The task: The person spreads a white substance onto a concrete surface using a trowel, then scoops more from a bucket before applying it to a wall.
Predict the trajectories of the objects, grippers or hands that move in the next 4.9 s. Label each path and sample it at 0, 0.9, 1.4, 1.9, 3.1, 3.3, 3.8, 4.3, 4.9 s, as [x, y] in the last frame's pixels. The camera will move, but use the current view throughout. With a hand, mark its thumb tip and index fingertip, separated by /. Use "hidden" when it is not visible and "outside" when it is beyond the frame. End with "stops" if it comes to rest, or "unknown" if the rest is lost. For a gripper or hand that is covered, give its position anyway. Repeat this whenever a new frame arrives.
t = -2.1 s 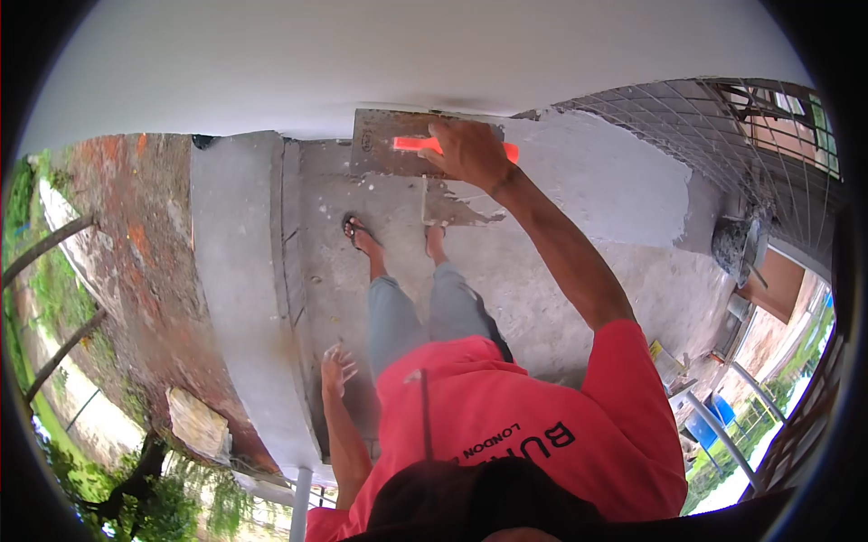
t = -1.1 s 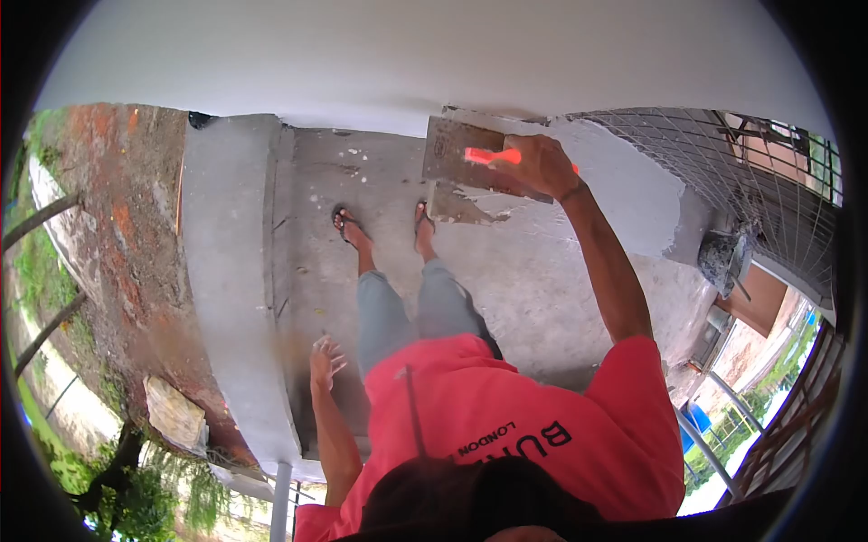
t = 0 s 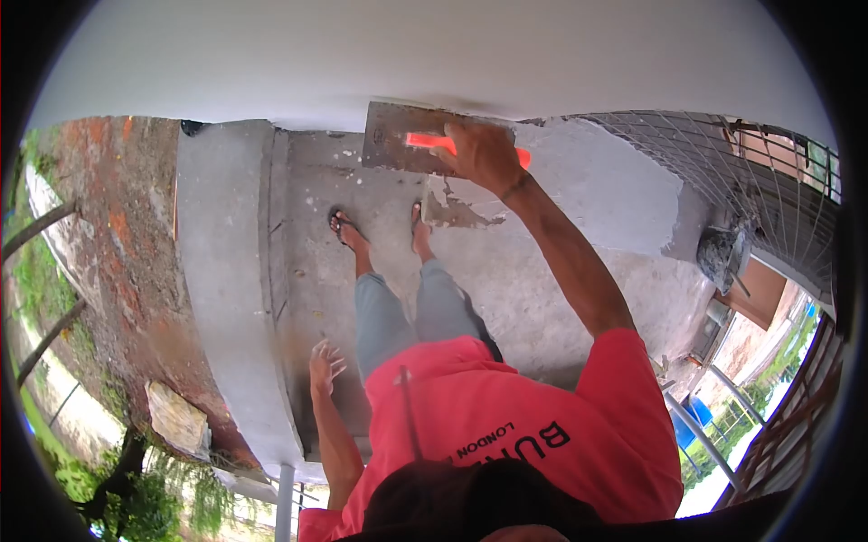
steel trowel with orange handle: [439, 142] [506, 188] [505, 237] [474, 236] [529, 259] [605, 314] [532, 320] [395, 276] [398, 167]
left hand: [326, 345]/[329, 340] [327, 337]/[329, 333] [341, 254]/[341, 244] [335, 253]/[337, 242] [251, 312]/[259, 316] [245, 339]/[251, 341] [204, 270]/[212, 271] [198, 263]/[203, 266] [176, 317]/[180, 315]
right hand: [439, 154]/[458, 139] [510, 198]/[526, 181] [509, 245]/[516, 224] [465, 248]/[478, 229] [544, 253]/[550, 254] [614, 320]/[607, 308] [544, 325]/[544, 315] [407, 302]/[405, 291] [398, 185]/[409, 164]

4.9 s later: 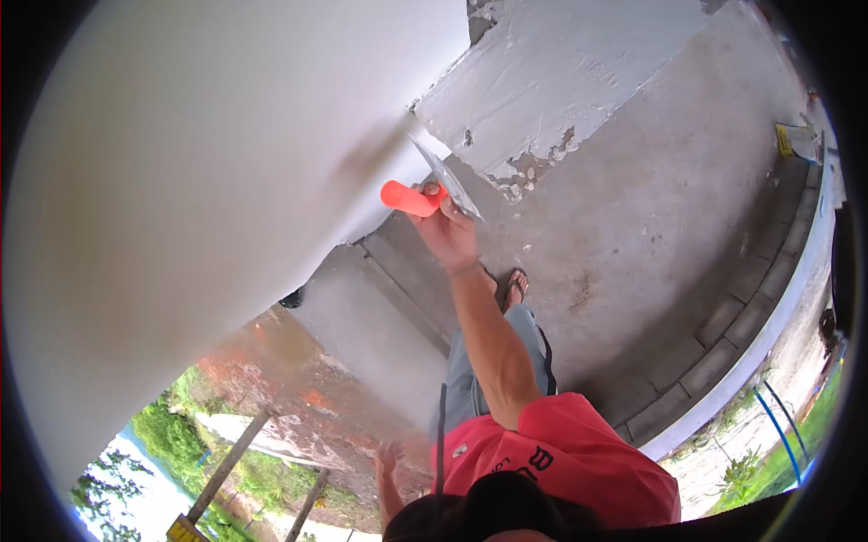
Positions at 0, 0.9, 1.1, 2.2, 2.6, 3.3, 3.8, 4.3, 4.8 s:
steel trowel with orange handle: [434, 187] [496, 246] [468, 236] [470, 204] [585, 277] [649, 106] [670, 77] [662, 69] [591, 140]
left hand: [392, 441]/[396, 437] [397, 428]/[400, 427] [398, 429]/[399, 427] [409, 430]/[411, 429] [411, 421]/[416, 417] [508, 406]/[508, 403] [528, 402]/[528, 396] [524, 393]/[525, 387] [521, 387]/[523, 383]
right hand: [449, 202]/[441, 175] [506, 237]/[491, 213] [491, 220]/[465, 205] [485, 209]/[478, 189] [580, 278]/[575, 257] [662, 112]/[660, 94] [689, 90]/[690, 79] [673, 73]/[667, 65] [595, 147]/[594, 138]

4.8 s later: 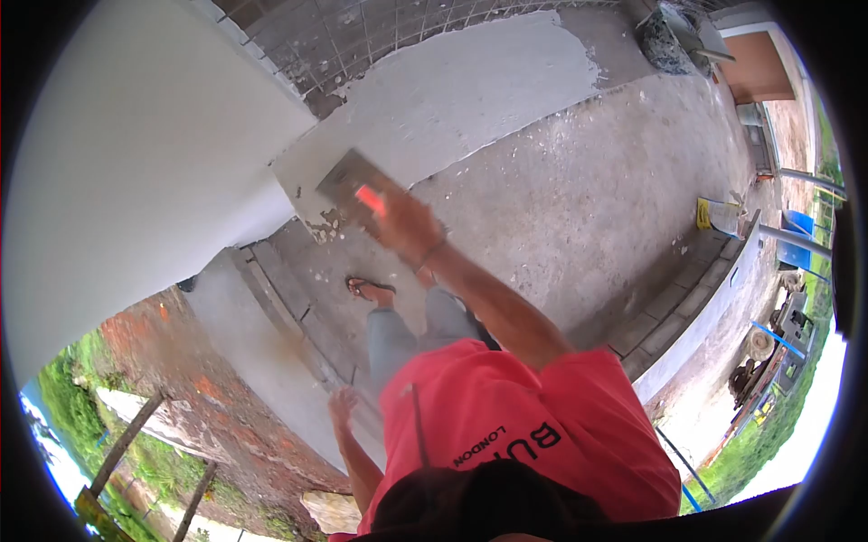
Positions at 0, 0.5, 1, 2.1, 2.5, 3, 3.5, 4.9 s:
steel trowel with orange handle: [378, 206] [460, 121] [380, 186] [384, 98] [375, 103] [430, 77] [371, 93] [424, 134]
left hand: [340, 387]/[345, 385] [346, 394]/[352, 391] [338, 393]/[345, 390] [407, 382]/[413, 379] [412, 381]/[418, 377] [411, 376]/[416, 372] [406, 380]/[412, 376] [400, 372]/[406, 370]
right hand: [377, 211]/[384, 203] [457, 111]/[473, 110] [387, 193]/[395, 172] [391, 101]/[390, 85] [380, 107]/[376, 93] [435, 75]/[429, 64] [379, 92]/[374, 79] [431, 134]/[428, 113]

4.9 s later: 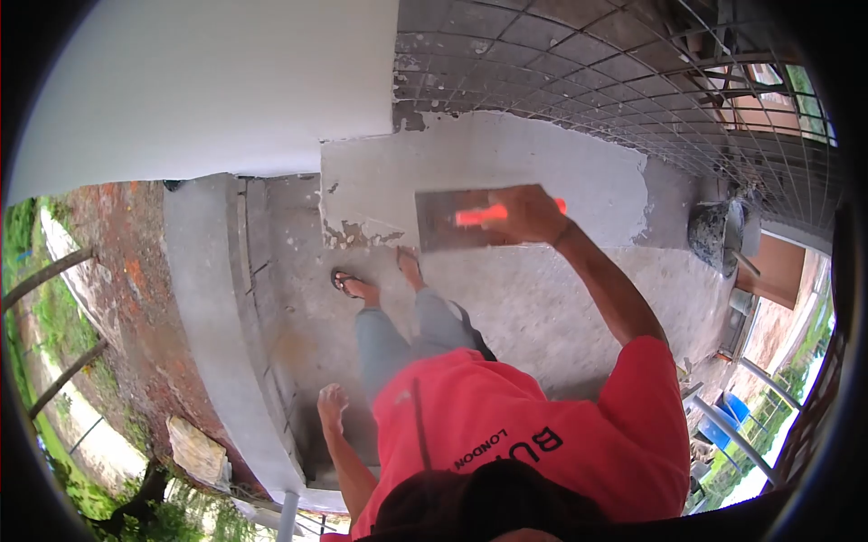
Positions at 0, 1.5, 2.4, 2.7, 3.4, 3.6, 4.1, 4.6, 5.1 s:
steel trowel with orange handle: [481, 217] [319, 221] [367, 220] [409, 226] [339, 226] [332, 226] [362, 221] [283, 254] [277, 273]
left hand: [332, 385]/[336, 384] [245, 375]/[253, 373] [260, 380]/[267, 377] [267, 385]/[273, 381] [295, 403]/[302, 399] [334, 412]/[340, 410] [351, 415]/[357, 411] [289, 378]/[293, 375] [234, 372]/[243, 371]
right hand: [487, 222]/[497, 200] [310, 232]/[321, 218] [359, 224]/[373, 211] [402, 230]/[417, 215] [344, 232]/[345, 210] [337, 232]/[336, 212] [380, 230]/[377, 207] [287, 291]/[294, 267] [256, 310]/[276, 297]

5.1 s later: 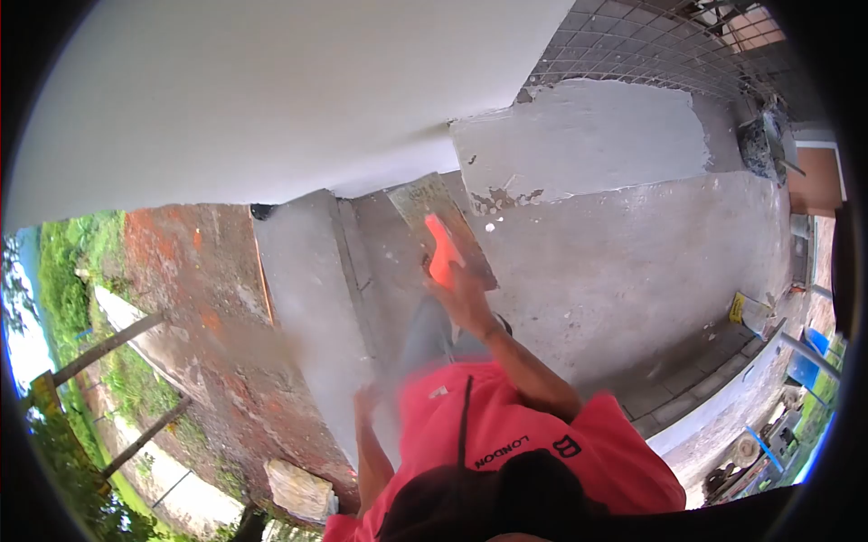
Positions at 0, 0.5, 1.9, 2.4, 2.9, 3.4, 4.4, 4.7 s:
steel trowel with orange handle: [442, 240] [442, 201] [498, 244] [535, 174] [565, 143] [580, 163] [527, 168] [548, 239]
left hand: [367, 383]/[375, 381] [315, 361]/[319, 363] [322, 324]/[329, 326] [358, 341]/[367, 339] [465, 379]/[469, 376] [436, 365]/[442, 363] [380, 359]/[387, 359] [375, 347]/[383, 347]
right hand: [426, 281]/[442, 266] [408, 214]/[425, 214] [505, 266]/[524, 261] [556, 178]/[553, 156] [581, 145]/[576, 129] [590, 183]/[587, 165] [531, 164]/[536, 160] [554, 239]/[561, 228]

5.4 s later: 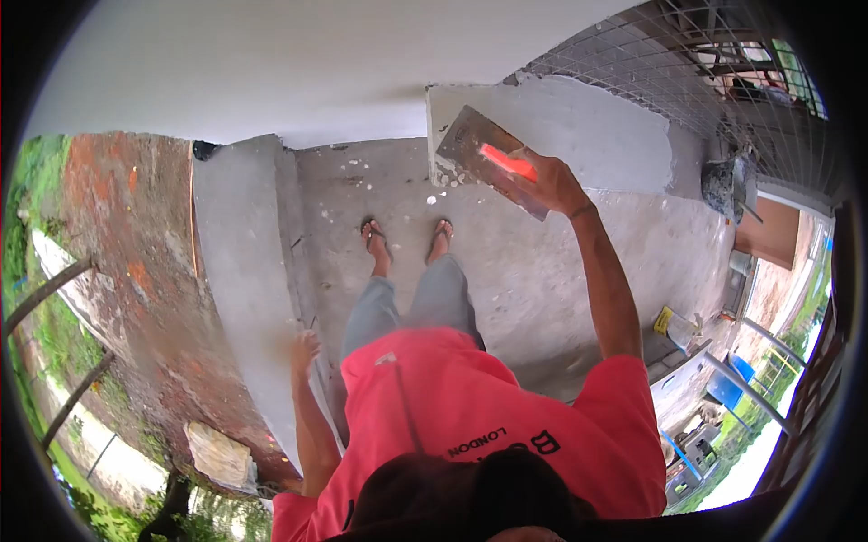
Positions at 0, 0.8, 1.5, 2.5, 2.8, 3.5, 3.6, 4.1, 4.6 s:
steel trowel with orange handle: [498, 163] [529, 142] [518, 134] [541, 144] [568, 162] [475, 152] [470, 153] [484, 149] [520, 156]
left hand: [304, 332]/[311, 331] [428, 357]/[431, 353] [462, 359]/[465, 356] [457, 348]/[458, 345] [455, 348]/[456, 345] [331, 323]/[337, 322] [322, 324]/[328, 323] [341, 341]/[349, 341] [346, 330]/[351, 329]
right hand: [517, 176]/[517, 157] [542, 148]/[534, 133] [532, 136]/[523, 125] [554, 150]/[550, 136] [591, 171]/[580, 156] [462, 170]/[463, 160] [457, 166]/[458, 156] [479, 158]/[478, 152] [519, 164]/[516, 157]

